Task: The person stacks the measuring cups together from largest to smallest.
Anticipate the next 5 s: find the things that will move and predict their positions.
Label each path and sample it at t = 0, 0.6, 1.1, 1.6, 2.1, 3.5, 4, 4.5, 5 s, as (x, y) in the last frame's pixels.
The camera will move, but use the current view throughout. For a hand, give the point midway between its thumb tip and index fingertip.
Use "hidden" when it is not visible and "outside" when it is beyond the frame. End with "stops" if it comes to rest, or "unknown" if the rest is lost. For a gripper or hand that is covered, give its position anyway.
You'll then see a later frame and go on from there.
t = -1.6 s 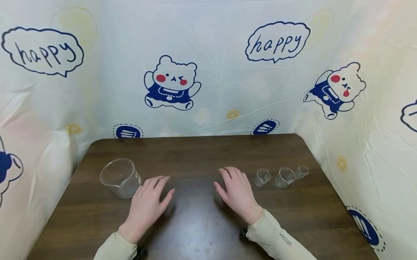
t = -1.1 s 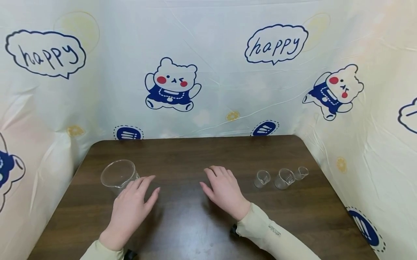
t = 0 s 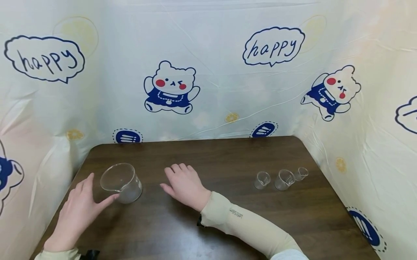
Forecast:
large clear glass beaker: (122, 183) (122, 183) (122, 183) (122, 183) (123, 183) (147, 181) (161, 181) (175, 181) (184, 181)
left hand: (98, 184) (106, 182) (108, 181) (107, 184) (108, 183) (135, 181) (149, 180) (163, 180) (173, 180)
right hand: (158, 178) (140, 179) (130, 181) (128, 183) (126, 183) (149, 179) (163, 180) (177, 181) (186, 180)

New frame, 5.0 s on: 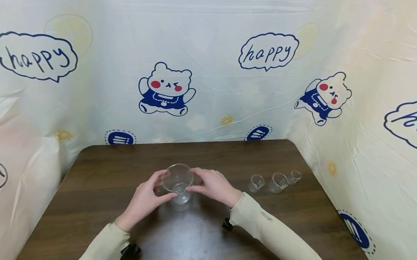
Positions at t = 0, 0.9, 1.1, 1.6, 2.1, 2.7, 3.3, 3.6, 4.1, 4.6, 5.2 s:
large clear glass beaker: (179, 184) (190, 186) (193, 185) (198, 185) stops
left hand: (167, 183) (178, 184) (182, 184) (187, 184) (188, 184) (189, 183) (189, 185) (193, 184) stops
right hand: (181, 183) (192, 184) (195, 183) (200, 184) (201, 184) (202, 184) (202, 185) (202, 185) (204, 185) (214, 181) (239, 180)

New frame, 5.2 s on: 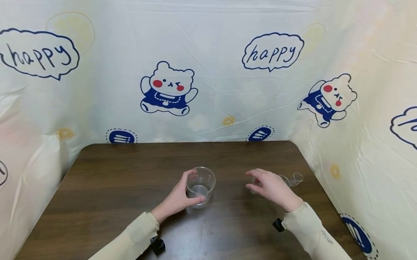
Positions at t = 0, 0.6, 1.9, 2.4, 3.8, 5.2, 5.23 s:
medium clear glass beaker: (283, 181) (283, 181) (278, 186) (278, 185) (280, 182) (255, 179) (254, 179)
right hand: (241, 181) (266, 179) (275, 183) (275, 183) (277, 180) (251, 177) (250, 177)

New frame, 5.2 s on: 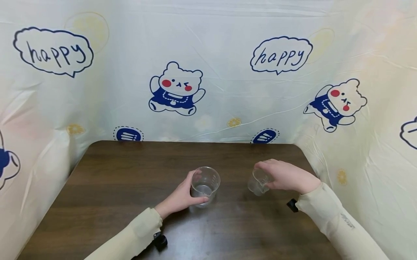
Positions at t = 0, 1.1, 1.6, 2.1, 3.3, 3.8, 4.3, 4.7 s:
medium clear glass beaker: (261, 180) (239, 173) (232, 170) (225, 167) (210, 174) (207, 179) (205, 183) (204, 184)
right hand: (255, 178) (235, 170) (228, 168) (219, 167) (203, 174) (201, 179) (198, 183) (198, 185)

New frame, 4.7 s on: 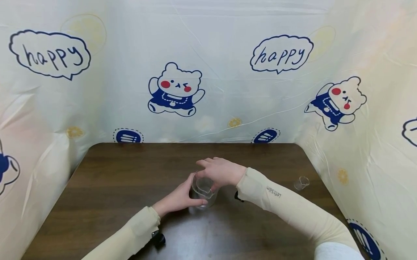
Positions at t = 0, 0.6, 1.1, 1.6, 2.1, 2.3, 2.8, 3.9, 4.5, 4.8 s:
right hand: (198, 187) (198, 188) (196, 188) (196, 188) (197, 188) (197, 188) (197, 185) (226, 170) (241, 173) (248, 176)

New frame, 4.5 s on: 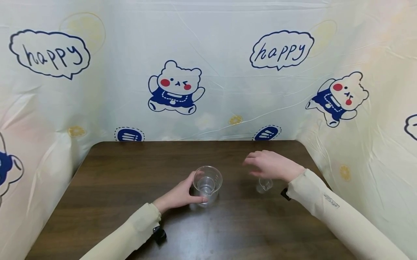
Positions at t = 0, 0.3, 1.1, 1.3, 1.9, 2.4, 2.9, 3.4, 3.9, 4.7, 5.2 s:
small clear glass beaker: (265, 185) (265, 185) (265, 185) (264, 185) (263, 184) (264, 183) (261, 180) (256, 176) (248, 176) (235, 175) (225, 173)
right hand: (242, 171) (248, 174) (261, 181) (261, 183) (260, 183) (260, 180) (257, 177) (252, 176) (244, 175) (230, 175) (220, 174)

